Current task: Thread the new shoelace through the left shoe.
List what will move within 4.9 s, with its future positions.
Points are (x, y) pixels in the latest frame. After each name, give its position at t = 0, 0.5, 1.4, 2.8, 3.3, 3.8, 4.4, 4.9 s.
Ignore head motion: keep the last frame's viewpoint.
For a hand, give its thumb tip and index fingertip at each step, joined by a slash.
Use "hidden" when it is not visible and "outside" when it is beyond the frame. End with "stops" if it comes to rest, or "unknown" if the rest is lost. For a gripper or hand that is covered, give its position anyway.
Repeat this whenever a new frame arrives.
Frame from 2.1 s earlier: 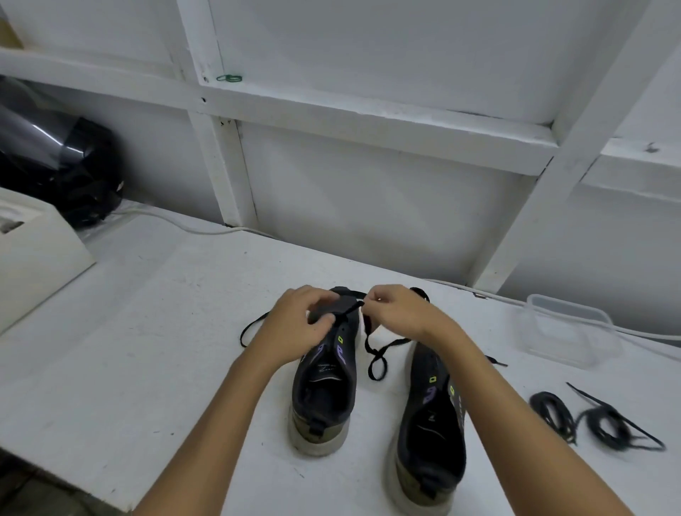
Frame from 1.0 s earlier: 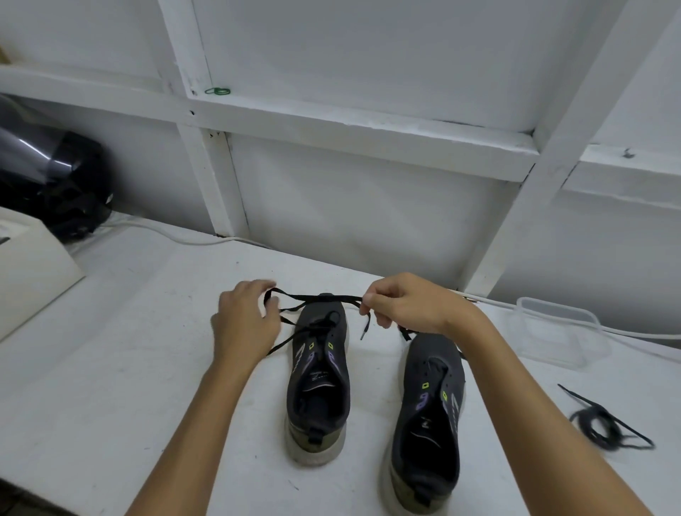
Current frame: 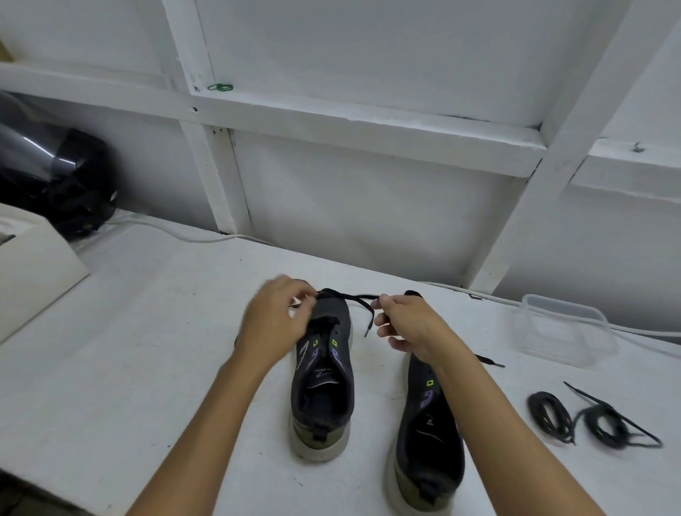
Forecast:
dark gray sneaker: (322, 376) (324, 377) (325, 378) (325, 378) (324, 379) (333, 373) (336, 366) (334, 365)
flat black shoelace: (343, 297) (296, 298) (296, 299) (300, 298) (301, 296) (292, 294) (298, 303) (316, 312)
left hand: (309, 299)/(312, 292) (326, 340)/(335, 332) (332, 334)/(336, 327) (332, 333)/(337, 326) (321, 325)/(323, 331) (298, 317)/(304, 323) (295, 309)/(295, 317) (308, 302)/(312, 314)
right hand: (383, 299)/(372, 310) (355, 314)/(358, 323) (346, 320)/(344, 318) (342, 328)/(344, 332) (336, 349)/(349, 371) (312, 355)/(330, 343) (331, 353)/(345, 331) (334, 354)/(344, 346)

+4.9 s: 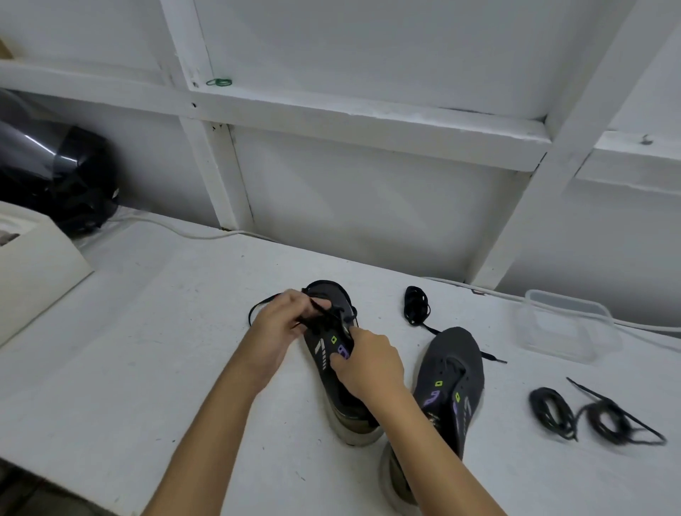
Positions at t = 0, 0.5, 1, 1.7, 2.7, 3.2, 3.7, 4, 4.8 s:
flat black shoelace: (317, 310) (307, 307) (323, 286) (321, 306) (278, 240) (290, 205) (377, 256) (370, 276) (363, 286)
left hand: (308, 300)/(313, 312) (328, 305)/(318, 317) (321, 284)/(317, 298) (337, 336)/(327, 336) (268, 190)/(275, 204) (256, 161)/(259, 169) (333, 298)/(314, 321) (341, 300)/(338, 308) (341, 290)/(344, 300)
right hand: (335, 351)/(345, 343) (335, 347)/(350, 342) (335, 345)/(351, 335) (335, 348)/(353, 340) (332, 319)/(353, 289) (304, 292)/(301, 278) (425, 221)/(405, 230) (399, 260)/(389, 268) (367, 278)/(355, 280)

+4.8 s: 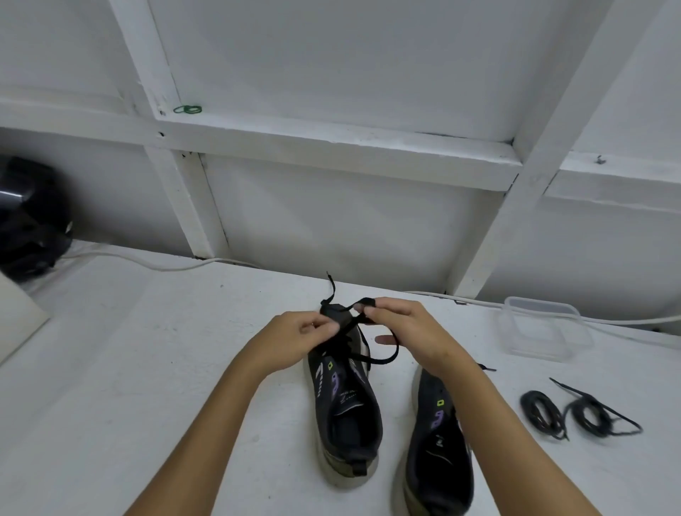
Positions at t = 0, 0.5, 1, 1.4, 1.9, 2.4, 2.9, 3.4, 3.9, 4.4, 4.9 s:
flat black shoelace: (359, 314) (364, 316) (349, 300) (347, 343) (353, 346) (333, 294) (300, 345) (350, 319) (320, 344) (321, 344) (352, 331)
left hand: (337, 320)/(340, 330) (350, 332)/(353, 330) (304, 295)/(302, 305) (222, 300)/(225, 323) (299, 322)/(300, 329) (272, 307)/(271, 337) (296, 321)/(303, 336) (294, 353)/(302, 361) (303, 353)/(311, 359) (311, 342)/(313, 327) (298, 349)/(303, 354)
right hand: (363, 307)/(351, 309) (385, 295)/(373, 306) (397, 288)/(385, 303) (489, 304)/(487, 292) (390, 317)/(385, 296) (368, 267)/(364, 274) (322, 323)/(310, 303) (370, 299)/(367, 303) (323, 341)/(317, 336) (325, 334)/(319, 330) (346, 368)/(363, 373)

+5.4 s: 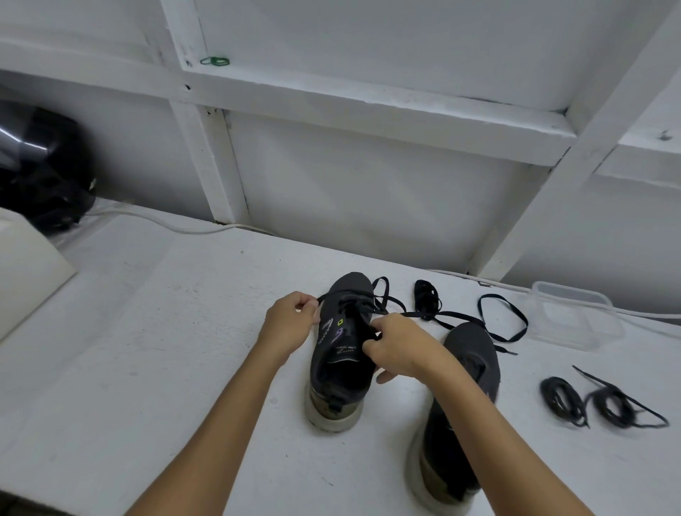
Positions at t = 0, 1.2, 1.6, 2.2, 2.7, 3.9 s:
flat black shoelace: (381, 304) (380, 300) (380, 299) (355, 319) (386, 320) (379, 314)
left hand: (311, 300)/(318, 304) (328, 310)/(329, 302) (335, 315)/(336, 309) (366, 343)/(358, 337) (358, 343)/(350, 344) (360, 341)/(349, 343)
right hand: (372, 345)/(363, 340) (339, 322)/(331, 320) (343, 322)/(333, 318) (359, 308)/(355, 315) (394, 302)/(389, 315) (359, 316)/(362, 319)

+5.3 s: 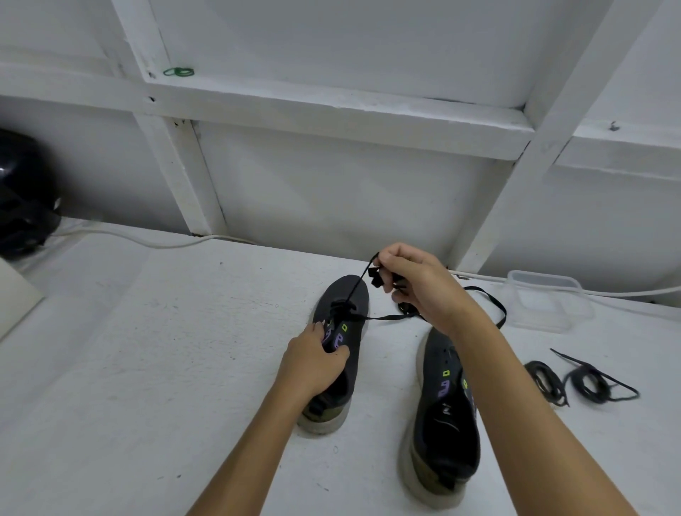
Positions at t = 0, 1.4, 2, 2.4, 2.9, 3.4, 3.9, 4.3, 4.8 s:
flat black shoelace: (372, 279) (363, 298) (375, 296) (374, 279) (368, 279) (336, 274) (339, 283) stops
left hand: (345, 344)/(334, 334) (353, 311)/(360, 293) (364, 286)/(370, 288) (370, 279)/(370, 279) (362, 284)/(371, 273) (268, 251)/(272, 255) (280, 280)/(273, 271) (344, 318)/(342, 325) (338, 325)/(344, 319)
right hand: (377, 256)/(378, 269) (368, 298)/(376, 306) (382, 287)/(386, 299) (376, 274)/(380, 287) (372, 273)/(380, 286) (405, 301)/(402, 312) (409, 311)/(401, 312) (373, 312)/(372, 308) (362, 318)/(359, 316)

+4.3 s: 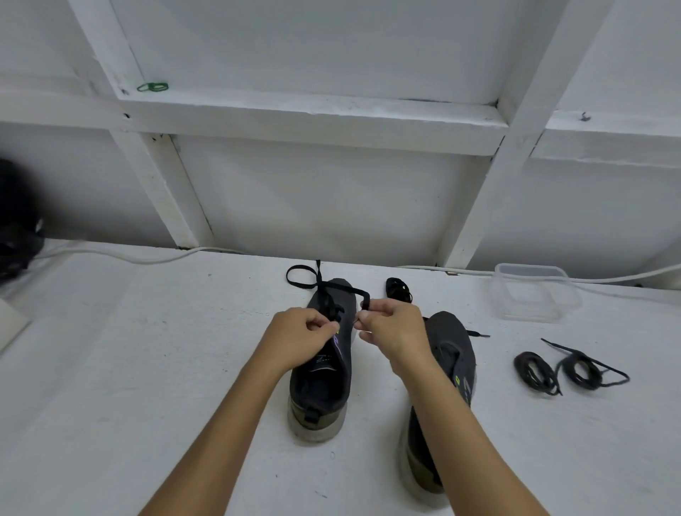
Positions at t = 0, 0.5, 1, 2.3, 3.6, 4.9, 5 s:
dark gray sneaker: (322, 362) (323, 362) (323, 362) (320, 351) (322, 351) (331, 351) (331, 351)
flat black shoelace: (326, 285) (324, 285) (323, 286) (288, 289) (305, 297) (346, 256) (347, 271)
left hand: (334, 322)/(333, 329) (328, 330)/(335, 323) (331, 331)/(336, 322) (270, 275)/(277, 281) (310, 297)/(294, 296) (288, 289)/(250, 279) (303, 288)/(285, 287)
right hand: (362, 315)/(360, 310) (352, 321)/(348, 319) (343, 321)/(344, 316) (322, 350)/(337, 349) (326, 343)/(332, 340) (378, 240)/(363, 243) (374, 241)/(362, 247)

